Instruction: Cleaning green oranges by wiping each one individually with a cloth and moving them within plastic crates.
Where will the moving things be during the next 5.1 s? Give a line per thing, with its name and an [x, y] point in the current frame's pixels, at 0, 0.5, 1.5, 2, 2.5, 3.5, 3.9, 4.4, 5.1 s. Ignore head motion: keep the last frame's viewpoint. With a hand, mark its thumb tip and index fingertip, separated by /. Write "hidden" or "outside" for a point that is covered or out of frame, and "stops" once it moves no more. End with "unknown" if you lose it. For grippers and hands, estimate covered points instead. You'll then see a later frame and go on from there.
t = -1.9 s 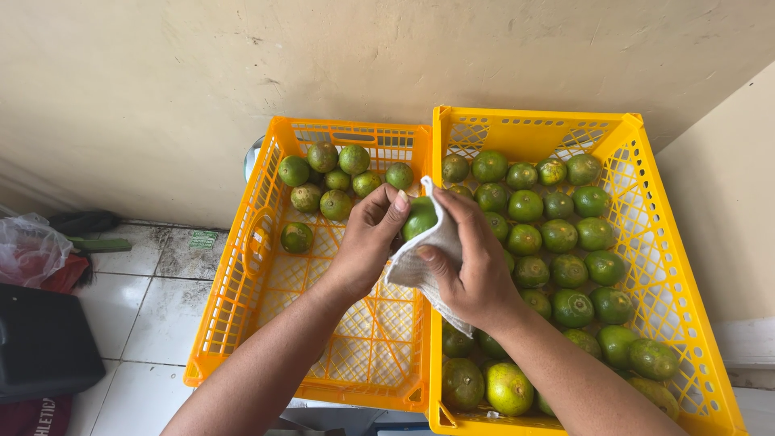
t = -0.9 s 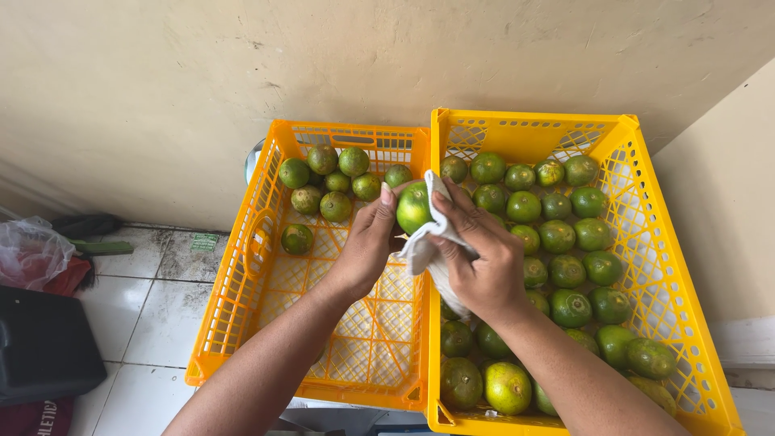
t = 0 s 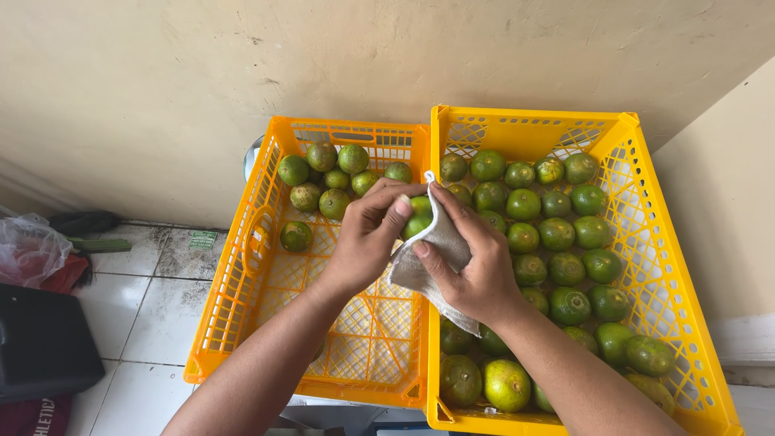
green orange: [418, 217] [432, 204] [433, 214] [437, 201] [417, 193] [417, 218] [416, 208] [398, 230] [427, 208]
left hand: [409, 196]/[429, 185] [418, 206]/[428, 179] [425, 209]/[426, 180] [415, 203]/[437, 196] [404, 198]/[410, 185] [401, 198]/[418, 194] [393, 184]/[410, 189] [390, 172]/[414, 218] [427, 221]/[426, 185]
right hand: [418, 247]/[434, 184] [440, 225]/[447, 173] [436, 232]/[441, 181] [450, 219]/[459, 172] [430, 226]/[436, 183] [421, 239]/[427, 181] [437, 227]/[438, 185] [402, 263]/[401, 208] [452, 210]/[434, 181]

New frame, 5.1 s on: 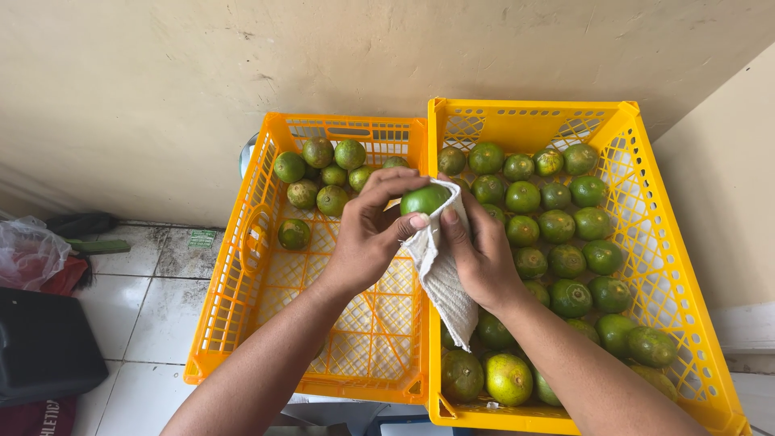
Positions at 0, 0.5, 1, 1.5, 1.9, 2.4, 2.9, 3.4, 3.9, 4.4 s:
green orange: [424, 203] [406, 217] [432, 188] [432, 209] [426, 203] [417, 196] [432, 204] [436, 205] [441, 198] [423, 219]
white cloth: [440, 260] [431, 253] [446, 238] [441, 259] [436, 259] [436, 227] [442, 251] [446, 252] [447, 252] [439, 258]
left hand: [425, 216]/[423, 180] [419, 201]/[412, 190] [402, 184]/[421, 158] [426, 213]/[433, 177] [402, 189]/[414, 180] [397, 188]/[406, 175] [421, 215]/[426, 170] [417, 203]/[418, 167] [426, 203]/[434, 171] [413, 198]/[417, 199]
right hand: [450, 204]/[431, 175] [409, 249]/[420, 184] [438, 228]/[465, 163] [441, 225]/[442, 168] [444, 221]/[447, 170] [422, 225]/[428, 170] [449, 213]/[449, 159] [441, 228]/[452, 166] [446, 217]/[457, 165] [421, 246]/[433, 181]

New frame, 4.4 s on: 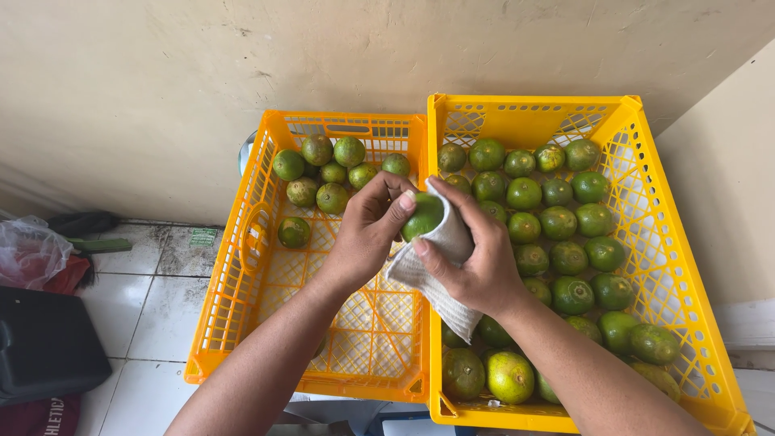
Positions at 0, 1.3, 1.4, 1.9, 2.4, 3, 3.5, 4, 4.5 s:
green orange: [423, 217] [411, 232] [414, 225] [429, 211] [429, 190] [426, 203] [419, 221] [423, 210] [434, 198]
white cloth: [438, 257] [430, 268] [431, 264] [437, 250] [444, 237] [439, 240] [433, 244] [439, 235] [441, 233]
left hand: [412, 196]/[417, 197] [427, 204]/[416, 199] [419, 196]/[409, 186] [411, 193]/[412, 192] [406, 192]/[417, 156] [414, 207]/[430, 172] [417, 202]/[424, 192] [402, 188]/[414, 188] [414, 196]/[432, 169]
right hand: [420, 245]/[432, 179] [403, 253]/[416, 195] [409, 249]/[420, 193] [421, 238]/[441, 180] [450, 214]/[461, 161] [436, 228]/[449, 169] [412, 246]/[423, 183] [413, 241]/[434, 171] [425, 226]/[452, 159]

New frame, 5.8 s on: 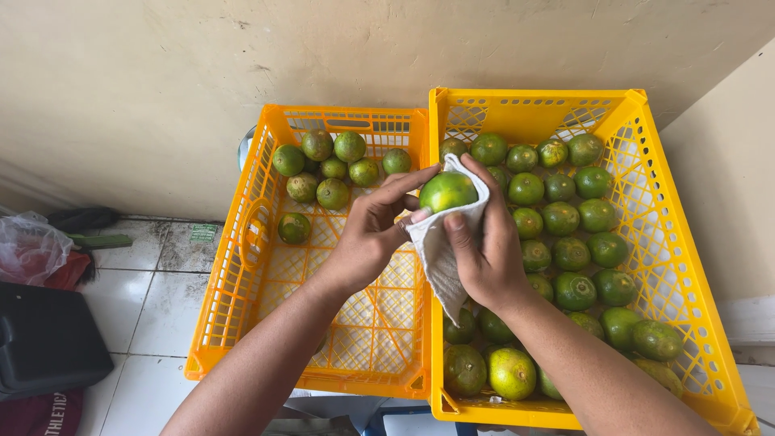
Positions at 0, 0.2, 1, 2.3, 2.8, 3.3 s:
green orange: [447, 195] [440, 198] [425, 202] [411, 222] [413, 226] [418, 218]
white cloth: [443, 240] [445, 242] [441, 232] [428, 249] [428, 254] [430, 260]
left hand: [427, 210]/[433, 167] [434, 219]/[440, 163] [427, 192]/[429, 177] [409, 189]/[413, 211] [416, 194]/[419, 215] [415, 199]/[425, 206]
right hand: [455, 216]/[466, 157] [470, 208]/[461, 161] [436, 218]/[448, 187] [437, 231]/[429, 194] [443, 235]/[430, 190] [435, 212]/[425, 196]

